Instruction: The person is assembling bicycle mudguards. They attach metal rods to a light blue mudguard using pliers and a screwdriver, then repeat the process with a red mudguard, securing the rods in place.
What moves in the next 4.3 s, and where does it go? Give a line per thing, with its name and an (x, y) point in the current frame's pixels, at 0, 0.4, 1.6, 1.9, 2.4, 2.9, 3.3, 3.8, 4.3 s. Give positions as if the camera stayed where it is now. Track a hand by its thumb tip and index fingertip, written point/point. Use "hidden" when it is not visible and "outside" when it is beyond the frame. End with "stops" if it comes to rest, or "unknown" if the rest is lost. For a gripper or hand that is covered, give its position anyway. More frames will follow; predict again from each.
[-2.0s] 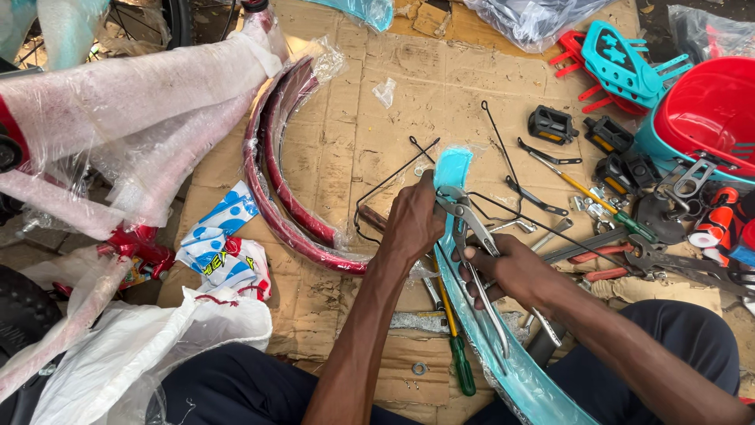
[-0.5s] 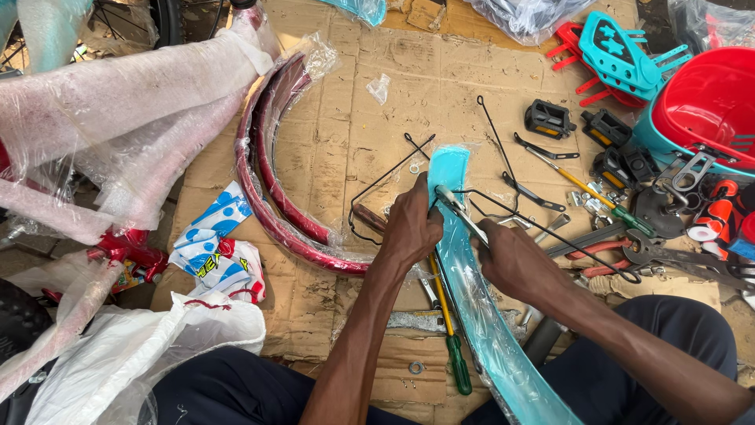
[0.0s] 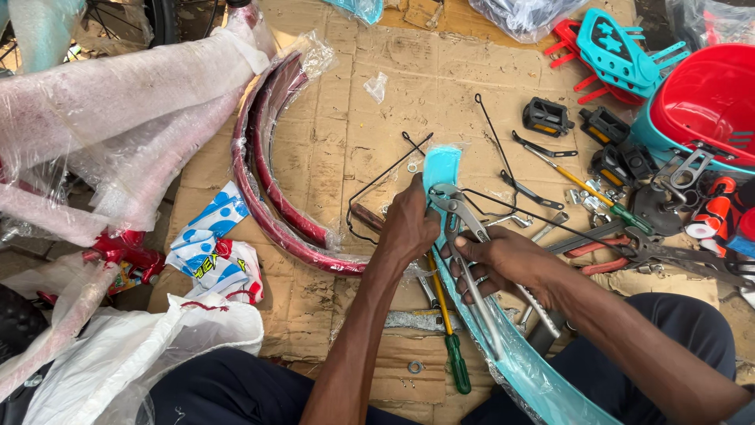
light blue mudguard: (495, 328) (489, 319) (490, 313) (494, 325) (464, 296) (483, 319) (467, 321) (468, 337) (607, 260)
silver slip-joint pliers: (474, 234) (472, 220) (471, 226) (473, 241) (522, 242) (494, 201) stops
black wire mudguard stay: (462, 191) (463, 191) (462, 193) (460, 193) (414, 184) (427, 190) (421, 192) (427, 215) (391, 203)
left hand: (431, 212)/(432, 190) (436, 213)/(435, 192) (427, 214)/(427, 191) (426, 214)/(425, 186) (398, 194)/(398, 188) (405, 188)/(401, 209) (400, 186)/(393, 207) (402, 203)/(400, 212) (376, 190)/(380, 197)
right hand: (459, 242)/(457, 260) (506, 241)/(495, 209) (477, 241)/(479, 243) (449, 238)/(450, 259) (519, 269)/(522, 225) (399, 275)/(465, 171) (405, 264)/(477, 188) (403, 248)/(468, 212) (534, 228)/(522, 203)

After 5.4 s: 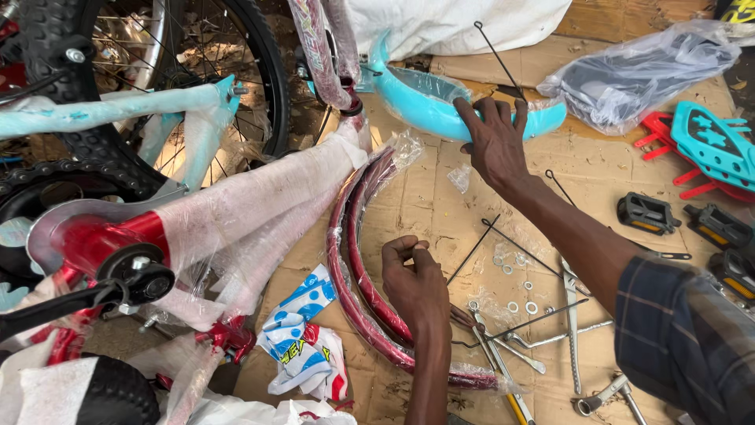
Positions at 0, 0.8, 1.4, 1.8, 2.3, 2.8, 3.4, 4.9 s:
light blue mudguard: (452, 122) (462, 138) stops
red plastic-wrapped mudguard: (352, 242) (352, 242) (464, 217) (483, 190) (486, 212) (481, 235) (490, 217) (548, 245)
large green-handled yellow screwdriver: (514, 401) (514, 401) (514, 401) (514, 401) (514, 401) (514, 401) (587, 361) hidden
left hand: (417, 247)/(416, 242) (370, 249)/(366, 237) (370, 224)/(354, 215) (514, 263)/(505, 238) (522, 264)/(524, 230) (503, 206)/(489, 162) (518, 188)/(464, 112) (598, 192)/(581, 168)
right hand: (465, 147)/(458, 106) (430, 192)/(428, 179) (523, 272)/(506, 263) (519, 301)/(512, 309) (515, 316)/(510, 266) (571, 299)/(565, 295) (633, 380)/(615, 348) unknown

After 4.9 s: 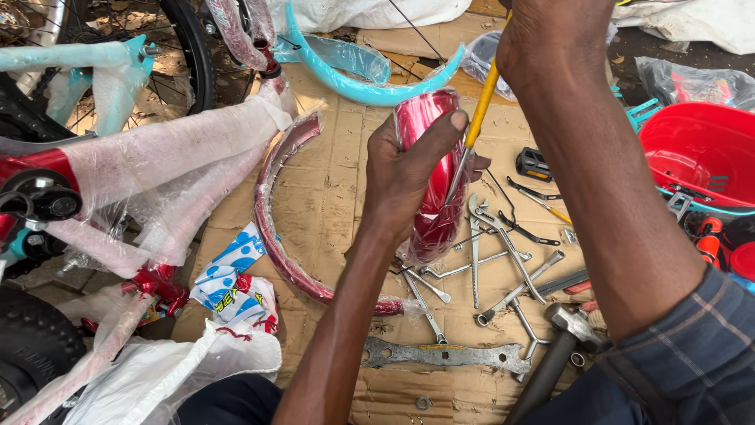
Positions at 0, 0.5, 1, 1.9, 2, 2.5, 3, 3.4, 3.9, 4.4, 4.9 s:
red plastic-wrapped mudguard: (436, 177) (437, 178) (432, 172) (426, 148) (425, 136) (447, 129) (351, 136) (371, 173) (347, 237) (333, 219) (333, 219)
large green-handled yellow screwdriver: hidden (472, 128) (538, 148) (546, 140) (549, 138) (572, 140) (569, 226) (480, 337) stops
left hand: (456, 115)/(455, 106) (443, 103)/(448, 116) (426, 89)/(435, 101) (423, 80)/(421, 87) (433, 126)/(427, 107) (481, 166)/(478, 156) (352, 114)/(367, 114) (335, 147)/(369, 132) (446, 241)/(457, 267) (428, 236)/(424, 231) (449, 238)/(446, 236)

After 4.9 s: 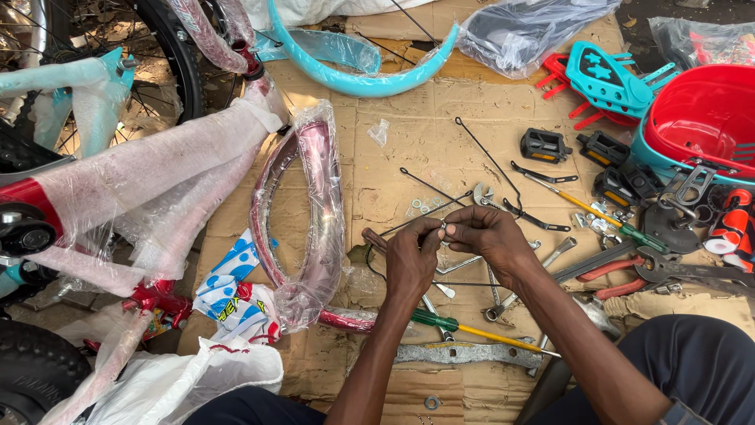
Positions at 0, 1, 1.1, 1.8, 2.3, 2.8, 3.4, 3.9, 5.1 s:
red plastic-wrapped mudguard: (324, 216) (324, 216) (324, 216) (324, 216) (324, 216) (324, 216) (445, 145) (407, 201) (474, 199)
small silver bolt: (444, 227) (441, 229) (440, 230) (439, 233) (439, 235) hidden hidden hidden (477, 142)
left hand: (442, 230)/(439, 228) (437, 227)/(432, 237) (436, 227)/(432, 237) (430, 230)/(432, 237) (431, 231)/(433, 242) (413, 224)/(401, 220) (416, 193)/(415, 206) (405, 180)/(405, 173) (515, 234)/(508, 230)
right hand: (450, 228)/(446, 225) (445, 232)/(445, 232) (446, 236)/(438, 225) (443, 233)/(431, 230) (443, 235)/(432, 232) (445, 236)/(445, 233) (466, 177)/(462, 180) (437, 221)/(428, 215) (491, 141)/(490, 135)

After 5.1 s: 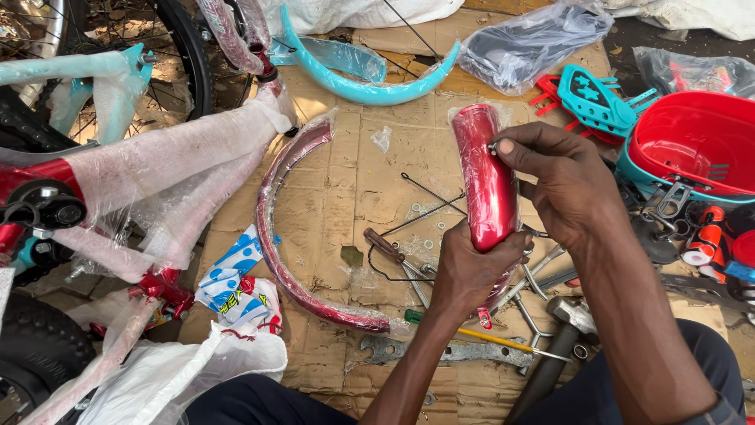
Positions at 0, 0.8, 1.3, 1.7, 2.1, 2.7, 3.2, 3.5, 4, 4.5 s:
red plastic-wrapped mudguard: (490, 201) (493, 200) (501, 200) (479, 198) (428, 198) (427, 301) (422, 306) (418, 309) (420, 316) (418, 318)
small silver bolt: (492, 148) (498, 153) (505, 156) hidden hidden hidden hidden hidden hidden hidden
left hand: (525, 236)/(518, 233) (530, 240)/(524, 239) (535, 244)/(526, 248) (498, 234)/(446, 175) (429, 198)/(405, 142) (439, 229)/(439, 224) (445, 241)/(444, 235) (445, 248)/(443, 245) (440, 251)/(442, 247) (437, 247)/(435, 250)
right hand: (506, 147)/(504, 141) (508, 149)/(511, 147) (505, 152)/(517, 154) (487, 146)/(488, 140) (430, 148)/(426, 148) (452, 213)/(454, 192) (449, 241)/(440, 228) stops

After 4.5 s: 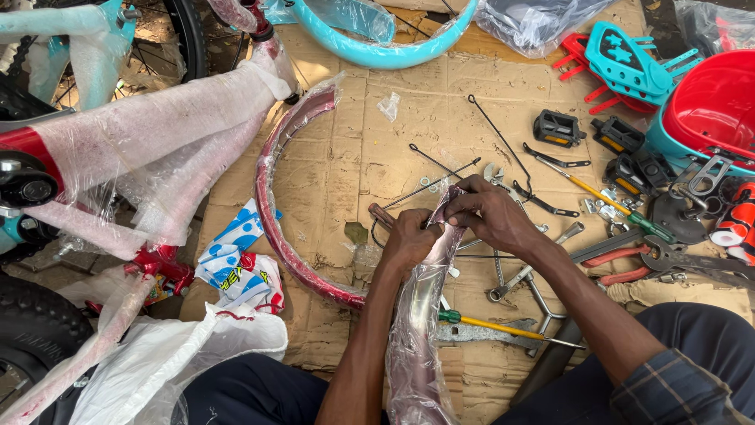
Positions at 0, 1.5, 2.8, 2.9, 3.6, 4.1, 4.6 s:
red plastic-wrapped mudguard: (419, 301) (380, 283) (401, 286) (403, 287) (410, 297) (410, 298) (408, 291)
black wire mudguard stay: (373, 230) (431, 228) (530, 186) (506, 175) (440, 228) (437, 227) (417, 217)
small silver bolt: hidden hidden hidden hidden (443, 222) (440, 223) (415, 213)
left hand: (441, 228)/(439, 230) (384, 196)/(390, 189) (416, 216)/(419, 213) (417, 219)/(421, 214) (432, 237)/(434, 232) (433, 232)/(433, 237) (409, 218)/(404, 229)
right hand: (452, 222)/(446, 213) (513, 224)/(504, 212) (588, 77)/(560, 88) (569, 89)/(549, 87) (451, 129)/(439, 143) (418, 145)/(400, 173) (466, 172)/(461, 176)

